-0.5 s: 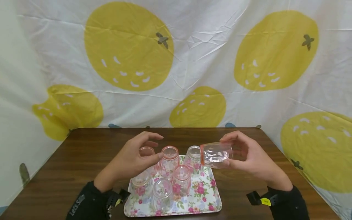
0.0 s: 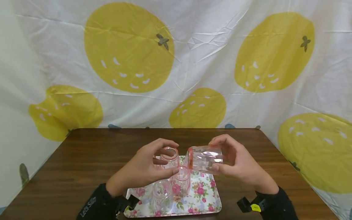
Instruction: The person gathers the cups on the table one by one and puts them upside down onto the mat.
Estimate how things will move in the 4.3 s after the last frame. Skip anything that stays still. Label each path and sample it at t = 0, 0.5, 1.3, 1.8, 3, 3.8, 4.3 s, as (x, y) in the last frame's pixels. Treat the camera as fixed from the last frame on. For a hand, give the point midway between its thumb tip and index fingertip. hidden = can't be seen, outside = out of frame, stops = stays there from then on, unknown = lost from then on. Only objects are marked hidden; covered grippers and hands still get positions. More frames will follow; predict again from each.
clear pink cup: (205, 159) (197, 161) (196, 163) (199, 165) (200, 183) (203, 190) (204, 191)
left hand: (176, 155) (181, 157) (181, 157) (185, 158) (198, 173) (199, 182) (198, 183)
right hand: (206, 151) (199, 154) (199, 152) (219, 137) (225, 134) stops

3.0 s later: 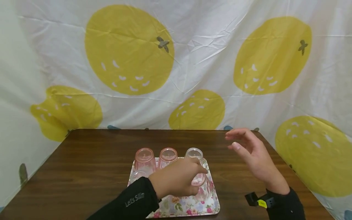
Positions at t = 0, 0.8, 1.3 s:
clear pink cup: (200, 186) (204, 192) (204, 194)
left hand: (198, 175) (199, 185) (198, 185)

